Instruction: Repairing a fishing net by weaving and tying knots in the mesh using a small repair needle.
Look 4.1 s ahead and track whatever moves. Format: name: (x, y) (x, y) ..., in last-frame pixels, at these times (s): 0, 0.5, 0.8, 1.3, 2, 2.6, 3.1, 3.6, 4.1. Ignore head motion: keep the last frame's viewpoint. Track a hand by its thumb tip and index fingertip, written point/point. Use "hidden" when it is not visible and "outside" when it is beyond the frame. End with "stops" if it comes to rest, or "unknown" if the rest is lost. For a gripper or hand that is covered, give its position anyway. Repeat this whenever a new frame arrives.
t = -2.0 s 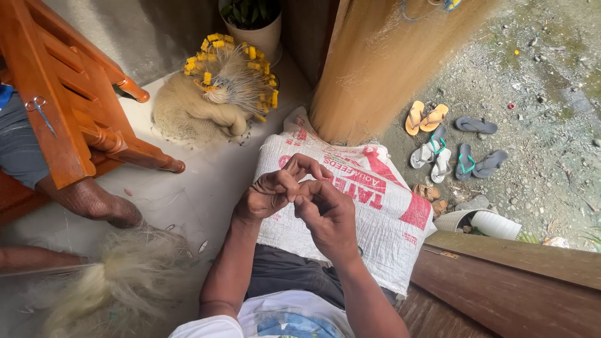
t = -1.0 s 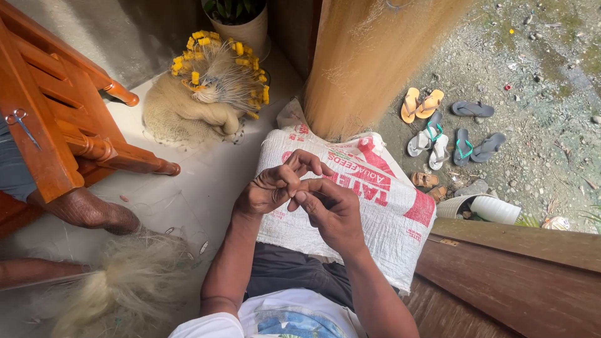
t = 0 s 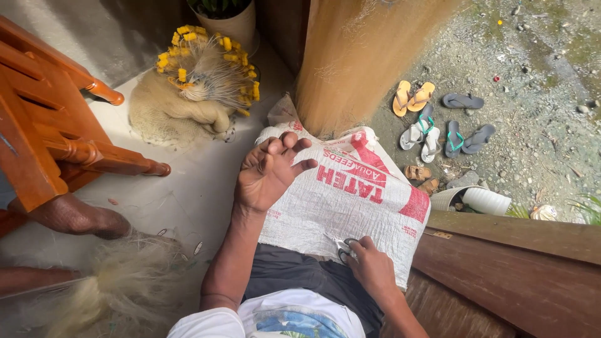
tan fishing net: (359, 62) (354, 66) (356, 70) (353, 74) (344, 75) (360, 60) (362, 31) (371, 10) (387, 35)
left hand: (272, 158)/(274, 157) (271, 152)/(275, 155) (274, 150)/(281, 149) (282, 151)/(289, 149) (286, 167)/(288, 171) (290, 163)/(284, 166) (277, 170)/(275, 168) (269, 169)/(267, 175) (344, 83)/(346, 82)
right hand: (346, 258)/(352, 247) (345, 252)/(341, 232) (356, 236)/(348, 222) (353, 235)/(346, 233) (343, 246)/(336, 242) (351, 243)/(340, 240) (343, 163)/(338, 147) (304, 113)/(304, 90) (317, 182)/(313, 178)

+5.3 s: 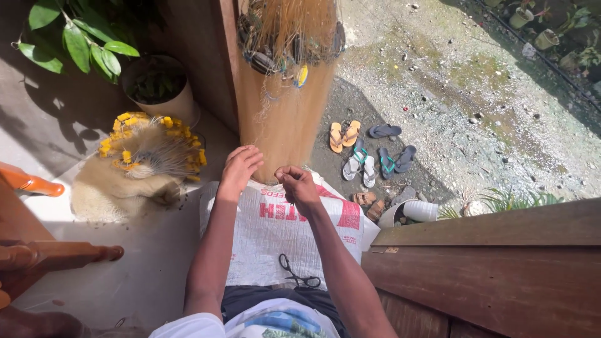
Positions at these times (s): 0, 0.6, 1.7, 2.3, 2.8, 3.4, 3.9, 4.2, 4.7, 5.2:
tan fishing net: (284, 103) (284, 107) (272, 112) (275, 115) (236, 120) (262, 112) (261, 109) (259, 109) (267, 105) (280, 108)
left hand: (252, 148)/(253, 147) (252, 153)/(257, 170) (257, 169)/(281, 181) (232, 159)/(233, 143) (183, 187)/(198, 178) (217, 154)/(214, 157) (230, 160)/(205, 172) (223, 154)/(201, 171) (233, 142)/(229, 165) (221, 142)/(259, 141)
right hand: (277, 174)/(278, 175) (263, 171)/(271, 155) (268, 205)/(275, 212) (269, 188)/(270, 189) (264, 201)/(260, 195) (263, 171)/(267, 152) (240, 156)/(237, 146) (241, 159)/(242, 159) (248, 160)/(248, 160) (231, 163)/(232, 159)

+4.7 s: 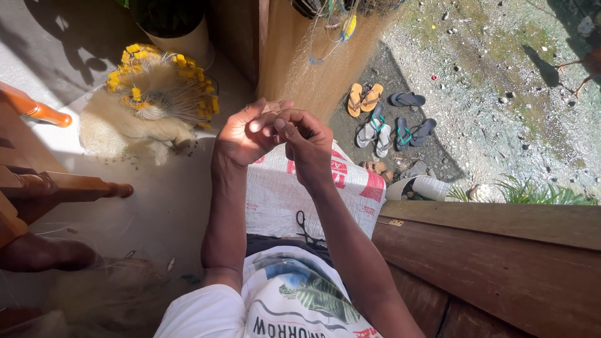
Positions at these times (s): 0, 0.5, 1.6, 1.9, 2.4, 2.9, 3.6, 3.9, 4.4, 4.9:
tan fishing net: (310, 56) (323, 62) (316, 63) (303, 65) (295, 76) (300, 77) (291, 79) (285, 81) (272, 86) (275, 90)
small dark repair needle: hidden (295, 136) (303, 156) (298, 156) (318, 141) (315, 141) (293, 139) hidden hidden hidden
left hand: (261, 95)/(255, 121) (247, 94)/(288, 97) (288, 106)/(250, 123) (260, 105)/(237, 124) (242, 117)/(242, 121) (242, 113)/(256, 105) (228, 113)/(255, 124) (217, 113)/(243, 103) (204, 119)/(219, 110) (201, 118)/(219, 113)
right hand: (279, 120)/(278, 120) (263, 122)/(263, 117) (304, 99)/(293, 97) (301, 108)/(301, 111) (315, 111)/(313, 115) (308, 111)/(306, 117) (275, 115)/(276, 123) (268, 117)/(269, 128) (247, 117)/(251, 121) (235, 147)/(236, 141)

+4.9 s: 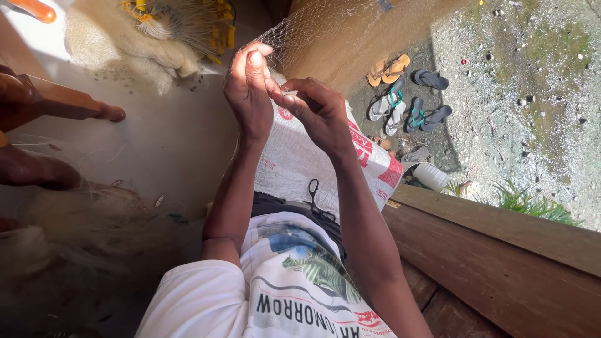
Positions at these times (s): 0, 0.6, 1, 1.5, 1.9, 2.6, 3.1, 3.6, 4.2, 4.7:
tan fishing net: (349, 39) (357, 41) (358, 41) (359, 40) (363, 39) (364, 36) (362, 39) (362, 40) (364, 42) (355, 41)
small dark repair needle: hidden (338, 99) (339, 103) (340, 107) (342, 111) (351, 97) stops
left hand: (252, 55)/(272, 52) (260, 45)/(278, 52) (252, 44)/(273, 53) (256, 45)/(280, 54) (251, 46)/(277, 51) (246, 46)/(278, 51) (254, 53)/(284, 46) (267, 76)/(287, 26) (244, 61)/(284, 62) (246, 62)/(280, 39)
right hand: (282, 100)/(283, 92) (318, 77)/(318, 78) (319, 84)/(315, 78) (299, 96)/(290, 101) (322, 85)/(325, 92) (327, 70)/(338, 67) (340, 66)/(347, 61) (343, 67)/(345, 64) (336, 73)/(352, 38) (337, 76)/(349, 44)

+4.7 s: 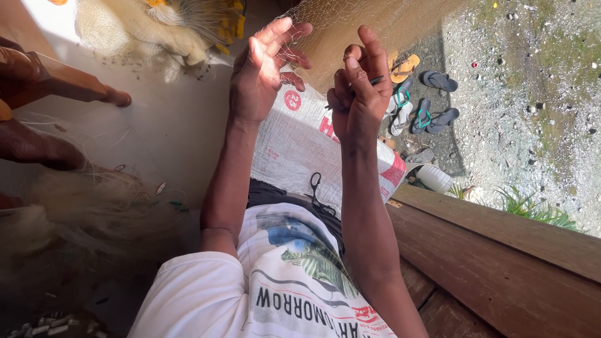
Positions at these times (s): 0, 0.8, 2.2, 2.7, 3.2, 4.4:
tan fishing net: (366, 26) (361, 34) (387, 26) (389, 35) (390, 38) (402, 36)
small dark repair needle: (362, 88) (362, 113) (372, 134) (372, 138) (375, 144) hidden
left hand: (255, 42)/(290, 21) (263, 81)/(286, 51) (258, 90)/(297, 72) (264, 95)/(304, 83) (273, 105)/(311, 92) (289, 115)/(323, 97)
right hand: (346, 62)/(360, 30) (349, 87)/(370, 60) (360, 106)/(377, 82) (362, 110)/(368, 92) (364, 116)/(370, 102) (373, 131)/(379, 121)

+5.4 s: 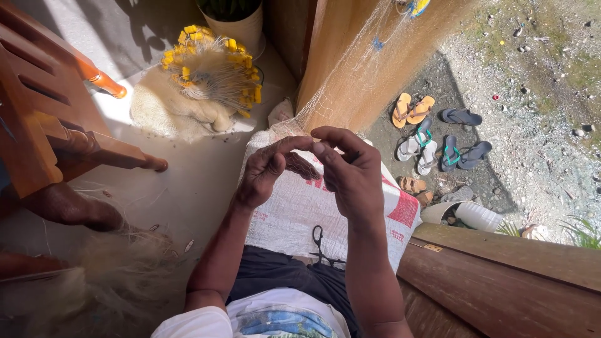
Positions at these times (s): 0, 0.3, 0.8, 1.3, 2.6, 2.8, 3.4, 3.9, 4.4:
tan fishing net: (366, 61) (364, 62) (363, 66) (352, 69) (345, 71) (352, 70) (373, 75) (366, 64) (361, 43)
left hand: (278, 156)/(311, 140) (278, 156)/(311, 140) (279, 158)/(309, 142) (272, 162)/(305, 154) (262, 155)/(291, 136) (266, 153)/(294, 130) (279, 153)/(305, 135) (275, 152)/(307, 132) (260, 158)/(295, 120)
right hand: (316, 147)/(315, 134) (319, 142)/(319, 138) (323, 149)/(322, 147) (319, 156)/(321, 157) (380, 222)/(377, 220) (370, 236)/(367, 238) (374, 232)/(371, 233) (367, 216)/(363, 211) (278, 142)/(274, 142)

